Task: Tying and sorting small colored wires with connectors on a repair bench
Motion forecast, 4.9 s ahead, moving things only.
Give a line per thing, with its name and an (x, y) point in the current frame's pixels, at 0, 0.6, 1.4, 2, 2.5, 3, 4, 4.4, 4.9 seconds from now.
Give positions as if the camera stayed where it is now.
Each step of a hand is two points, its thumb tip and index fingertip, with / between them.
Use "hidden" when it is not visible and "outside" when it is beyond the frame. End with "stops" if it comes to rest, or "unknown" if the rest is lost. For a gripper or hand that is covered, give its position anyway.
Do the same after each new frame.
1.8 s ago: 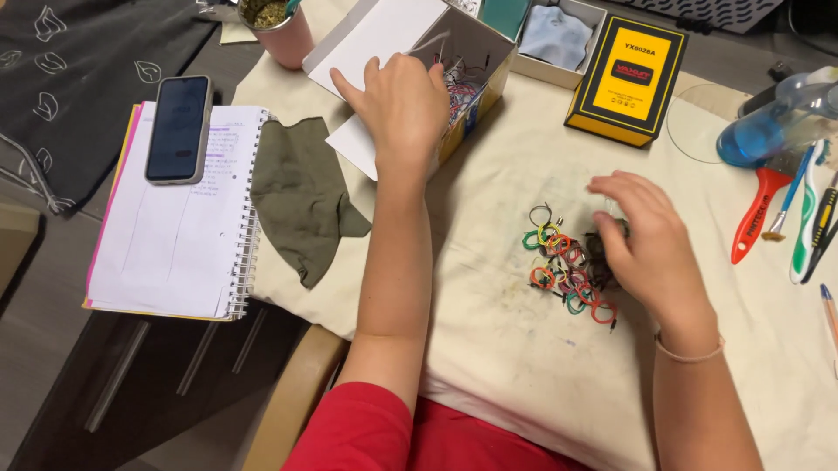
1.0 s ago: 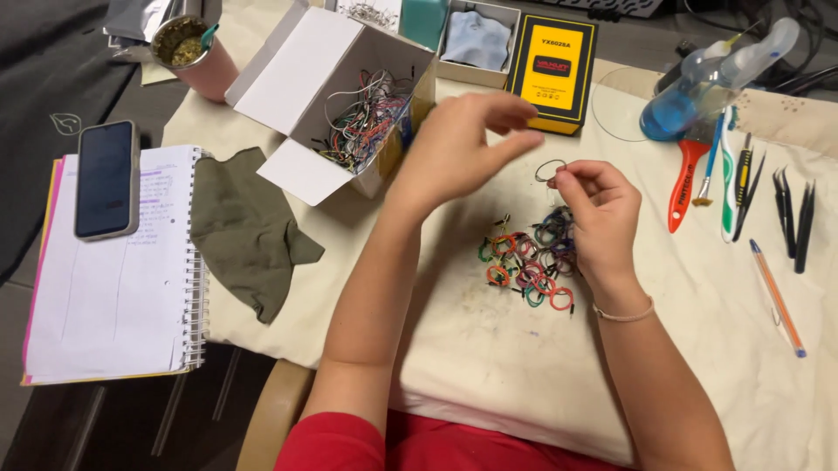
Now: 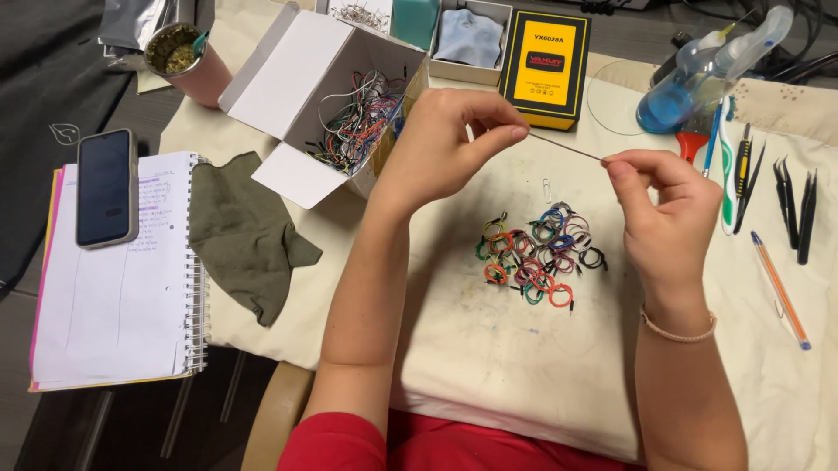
short dark brown wire: (566, 147) (351, 89) hidden hidden hidden hidden hidden hidden hidden
yellow jumper wire: (494, 230) (494, 230) (547, 175) (580, 164) (615, 159) (585, 161) (593, 175) (614, 137) (766, 115)
left hand: (525, 128)/(521, 141) (314, 73)/(325, 69) (529, 168)/(535, 128) (573, 160)/(578, 151) (597, 169)/(615, 158) (572, 154)/(585, 153) (584, 154)/(591, 153) (538, 143)/(554, 134) (461, 81)/(478, 78)
right hand: (616, 160)/(613, 161) (544, 212)/(527, 190) (536, 190)/(554, 179) (579, 188)/(580, 178) (609, 158)/(611, 147) (608, 169)/(613, 159) (650, 157)/(631, 177) (684, 155)/(652, 156) (822, 145)/(825, 107)

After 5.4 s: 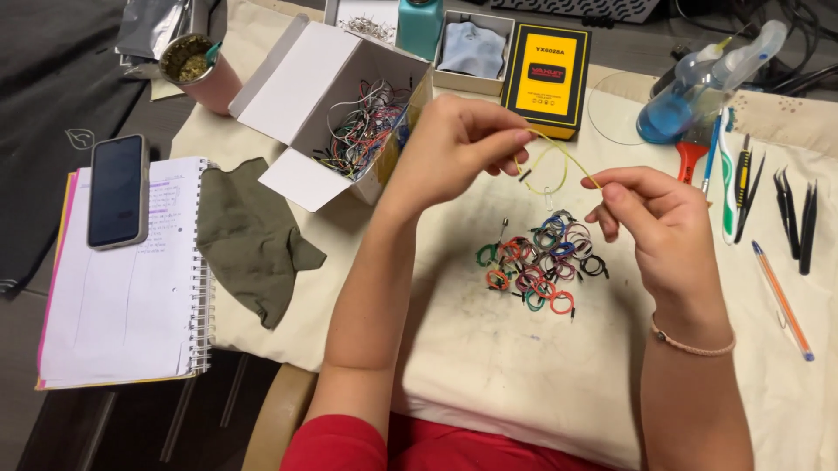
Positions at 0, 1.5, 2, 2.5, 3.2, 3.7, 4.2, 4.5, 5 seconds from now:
yellow jumper wire: (550, 160) hidden (364, 122) stops
red jumper wire: hidden (535, 218) (576, 175) (595, 178) (608, 164) (591, 161) (593, 168) (605, 177) (601, 189)
left hand: (528, 137)/(534, 141) (424, 91)/(431, 70) (570, 175)/(574, 179) (575, 189)/(591, 170) (591, 174)/(592, 183) (583, 155)/(588, 145) (586, 157)/(593, 155) (604, 169)/(588, 148) (598, 166)/(601, 163)
right hand: (607, 186)/(588, 187) (538, 210)/(541, 210) (590, 183)/(589, 169) (592, 176)/(593, 157) (603, 176)/(620, 185) (592, 178)/(609, 191) (588, 188)/(587, 199) (605, 175)/(624, 158) (614, 170)/(596, 166)

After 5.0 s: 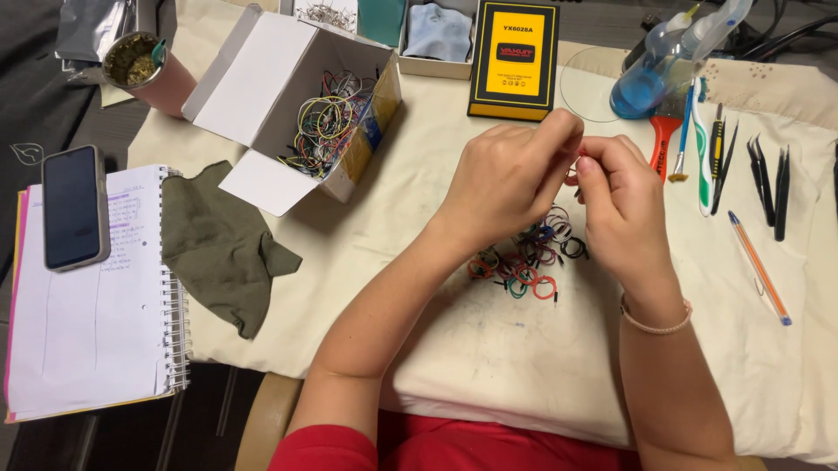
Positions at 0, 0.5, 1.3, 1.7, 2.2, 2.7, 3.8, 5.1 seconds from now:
red jumper wire: (574, 173) (576, 154) (540, 138) (571, 183) (562, 139) (566, 183) (297, 59) hidden
gray jumper wire: (490, 218) (490, 218) (490, 218) (490, 218) (490, 218) (490, 218) (490, 218) (554, 156)
left hand: (568, 149)/(571, 146) (565, 146)/(570, 139) (500, 96)/(476, 68) (504, 82)/(498, 72) (427, 47)/(433, 27) (582, 154)/(575, 121) (308, 78)/(308, 86) (537, 165)/(532, 147)
right hand: (586, 151)/(568, 149) (599, 146)/(585, 143) (580, 208)/(572, 213) (783, 177)/(722, 211) (784, 127)/(724, 128) (582, 161)/(563, 164) (549, 184)/(542, 171) (544, 181)/(562, 163)

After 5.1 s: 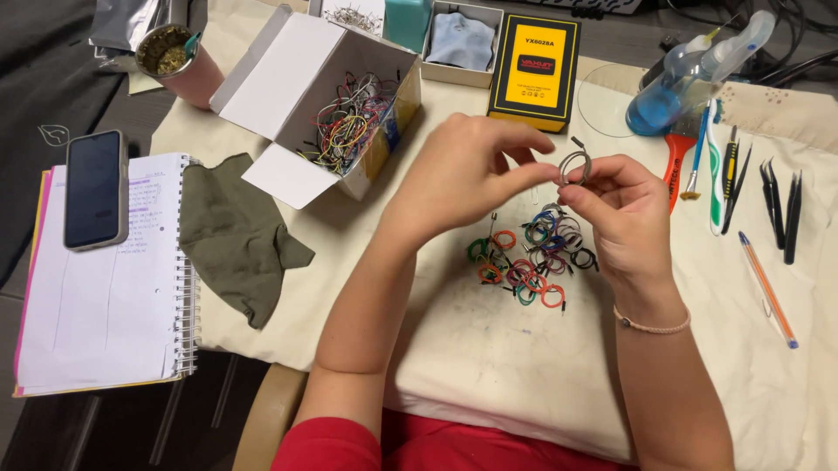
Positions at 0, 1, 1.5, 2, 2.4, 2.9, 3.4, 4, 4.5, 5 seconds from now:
gray jumper wire: (575, 166) (572, 184) (579, 162) (609, 179) (614, 170) (602, 165) (603, 118) (638, 146) (626, 155) hidden
left hand: (559, 173)/(554, 156) (571, 172)/(570, 188) (565, 148)/(565, 158) (595, 173)/(599, 176) (582, 186)/(601, 177) (580, 157)/(587, 156) (496, 82)/(505, 85) (529, 122)/(525, 67) (528, 166)/(528, 178) (523, 129)/(523, 158)
right hand: (561, 191)/(580, 174) (578, 197)/(589, 199) (584, 188)/(590, 181) (600, 180)/(615, 164) (610, 176)/(609, 159) (630, 166)/(627, 184) (737, 148)/(725, 162) (707, 154)/(704, 170) (820, 153)/(806, 170) unknown

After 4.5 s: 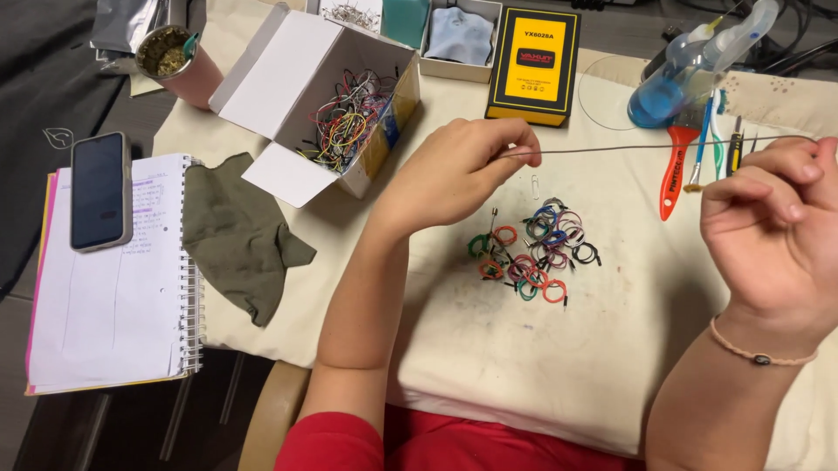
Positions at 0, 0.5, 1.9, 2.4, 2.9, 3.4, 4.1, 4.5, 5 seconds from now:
gray jumper wire: (628, 147) hidden (352, 105) hidden hidden hidden hidden hidden hidden
brown jumper wire: (554, 207) (554, 207) (552, 215) (562, 176) (585, 172) (584, 184) (598, 169) (586, 145) (613, 158)
left hand: (529, 159)/(530, 171) (524, 122)/(524, 151) (380, 103)/(357, 163) (397, 92)/(377, 131) (577, 172)/(583, 148) (579, 174)/(578, 179) (588, 164)/(589, 165) (575, 134)/(578, 138) (594, 167)/(604, 148)

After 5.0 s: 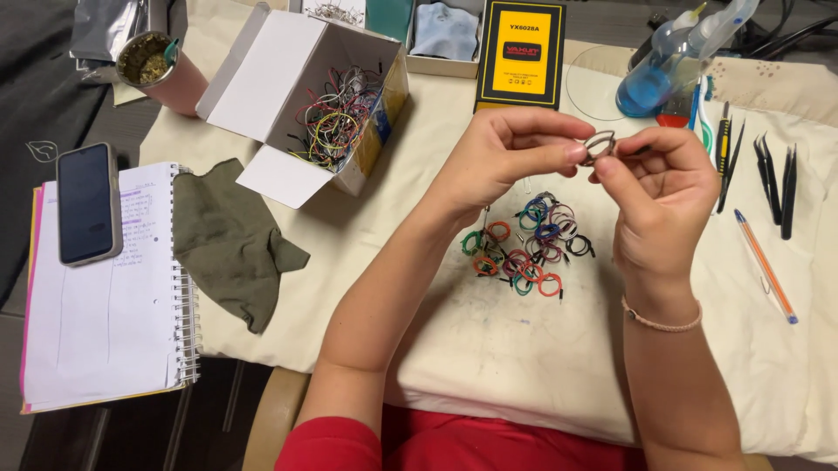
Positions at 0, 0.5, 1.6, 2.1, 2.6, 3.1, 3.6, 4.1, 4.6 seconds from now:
brown jumper wire: (598, 145) (576, 151) (575, 139) (571, 155) (589, 143) (633, 83) (573, 126) (344, 81) hidden
left hand: (580, 155)/(590, 135) (572, 139)/(557, 143) (563, 132)/(568, 125) (582, 153)/(597, 141) (563, 132)/(565, 123) (505, 94)/(494, 111) (580, 183)/(575, 184) (336, 90)/(340, 91) (326, 121)/(332, 126)
right hand: (601, 158)/(626, 146) (582, 165)/(599, 151) (577, 170)/(578, 157) (592, 159)/(598, 153) (644, 164)/(627, 167) (774, 130)/(767, 144) (589, 153)/(595, 151) (536, 186)/(521, 170) (501, 205)/(500, 206)

